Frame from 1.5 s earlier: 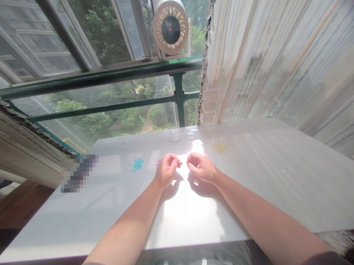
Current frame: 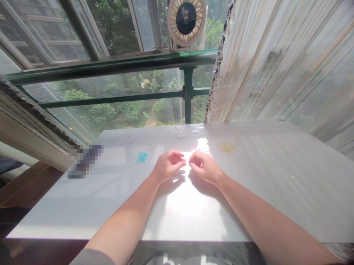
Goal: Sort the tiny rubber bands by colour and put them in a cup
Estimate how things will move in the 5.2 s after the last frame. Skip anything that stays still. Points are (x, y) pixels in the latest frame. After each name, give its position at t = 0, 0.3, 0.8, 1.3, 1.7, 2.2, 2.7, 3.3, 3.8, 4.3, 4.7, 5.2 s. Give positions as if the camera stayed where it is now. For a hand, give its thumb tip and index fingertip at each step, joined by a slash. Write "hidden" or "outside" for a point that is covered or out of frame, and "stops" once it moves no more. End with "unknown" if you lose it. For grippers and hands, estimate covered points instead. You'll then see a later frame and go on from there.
tiny pink rubber band: hidden hidden (186, 161) (187, 163) hidden hidden hidden (194, 168) (192, 164) (193, 165) (193, 165) (191, 162)
left hand: (186, 164)/(183, 158) (187, 164)/(183, 160) (186, 163)/(183, 160) (187, 164)/(184, 161) (184, 162)/(182, 159) (155, 140)/(152, 140) (159, 142)/(160, 139) (194, 169)/(189, 169) (191, 166)/(192, 167) (193, 167)/(192, 168) (190, 166)/(190, 165) (190, 164)/(191, 167)
right hand: (192, 165)/(191, 166) (192, 165)/(191, 167) (189, 165)/(190, 164) (189, 164)/(190, 166) (190, 164)/(192, 168) (182, 157)/(181, 160) (181, 150)/(174, 145) (198, 168)/(193, 164) (196, 168)/(193, 168) (197, 166)/(196, 169) (197, 166)/(197, 169) (195, 169)/(195, 167)

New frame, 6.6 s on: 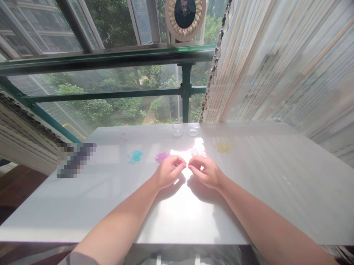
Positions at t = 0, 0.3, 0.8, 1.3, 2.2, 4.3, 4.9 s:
tiny pink rubber band: (187, 165) (188, 163) (202, 152) (202, 151) hidden hidden hidden
left hand: (184, 165)/(185, 167) (185, 166)/(185, 167) (180, 162)/(181, 163) (180, 162)/(180, 164) (179, 161)/(180, 165) (113, 143)/(117, 146) (158, 148)/(157, 154)
right hand: (191, 167)/(190, 171) (195, 166)/(191, 169) (206, 153)/(203, 155) (207, 154)/(202, 152) (204, 155)/(201, 139) (211, 151)/(210, 152) (205, 153)/(201, 148)

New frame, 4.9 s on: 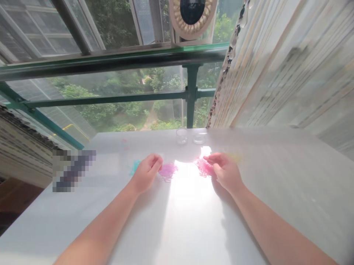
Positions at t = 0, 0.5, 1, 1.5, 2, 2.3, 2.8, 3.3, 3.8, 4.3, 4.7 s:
tiny pink rubber band: hidden hidden hidden (206, 171) (204, 176) (205, 177) (206, 179) (205, 179) (208, 173) (211, 164) (210, 164)
left hand: (161, 160)/(161, 167) (186, 167)/(185, 172) (194, 174)/(193, 180) (204, 173)/(202, 178) (203, 179)/(202, 185) (204, 179)/(203, 183) (205, 180)/(203, 186) (204, 180)/(202, 187) (204, 180)/(202, 186) (205, 183)/(204, 189) (206, 185)/(205, 190)
right hand: (214, 166)/(210, 159) (217, 158)/(215, 156) (225, 154)/(221, 152) (206, 173)/(208, 176) (205, 177)/(207, 181) (207, 172)/(208, 176) (207, 172)/(213, 180) (206, 178)/(211, 182) (208, 173)/(212, 178) (213, 164)/(212, 166) (212, 166)/(210, 167)

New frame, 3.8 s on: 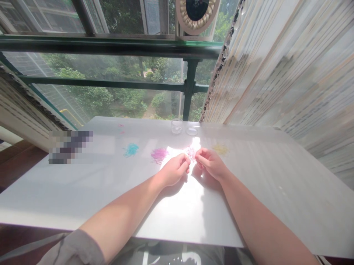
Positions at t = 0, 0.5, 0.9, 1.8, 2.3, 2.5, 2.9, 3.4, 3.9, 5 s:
tiny pink rubber band: hidden hidden hidden hidden hidden hidden (122, 132) (140, 133) (184, 156) (182, 163)
left hand: (190, 161)/(188, 167) (190, 164)/(189, 170) (191, 166)/(190, 170) (115, 135)/(117, 134) (119, 135)/(120, 135) (119, 135)/(120, 135) (120, 133)/(119, 135) (138, 134)/(140, 139) (181, 158)/(179, 165) (180, 163)/(179, 170)
right hand: (194, 157)/(198, 161) (200, 150)/(200, 154) (200, 153)/(198, 154) (205, 155)/(200, 151) (197, 164)/(193, 151) (197, 159)/(195, 145) (212, 146)/(208, 133) (192, 158)/(189, 157) (185, 164)/(184, 162) (188, 164)/(188, 170)

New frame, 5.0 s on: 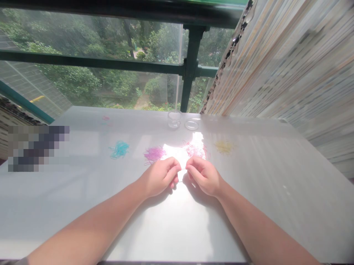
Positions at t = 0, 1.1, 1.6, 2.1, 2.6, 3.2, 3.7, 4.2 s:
tiny pink rubber band: (184, 169) (185, 169) (185, 168) (183, 172) (183, 171) (196, 158) (202, 150) hidden
left hand: (181, 168)/(179, 175) (181, 170)/(181, 176) (181, 171)/(180, 177) (180, 173)/(179, 179) stops
right hand: (189, 168)/(189, 174) (189, 168)/(191, 175) (191, 166)/(193, 173) (187, 173)/(187, 178) (189, 172)/(189, 176) (199, 160)/(198, 163) (206, 153)/(201, 153) (209, 151)/(205, 148)

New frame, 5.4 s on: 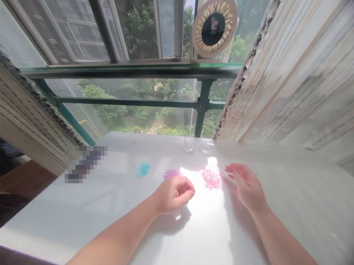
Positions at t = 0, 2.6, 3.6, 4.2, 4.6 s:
tiny pink rubber band: hidden hidden (126, 145) (171, 180) (171, 183)
left hand: (192, 193)/(192, 197) (131, 143)/(132, 143) (129, 150)/(130, 147) (176, 181)/(176, 173) (175, 183)/(175, 176)
right hand: (232, 172)/(230, 168) (206, 195)/(205, 197) (206, 193)/(203, 197) (179, 192)/(180, 181) (176, 183)/(175, 182)

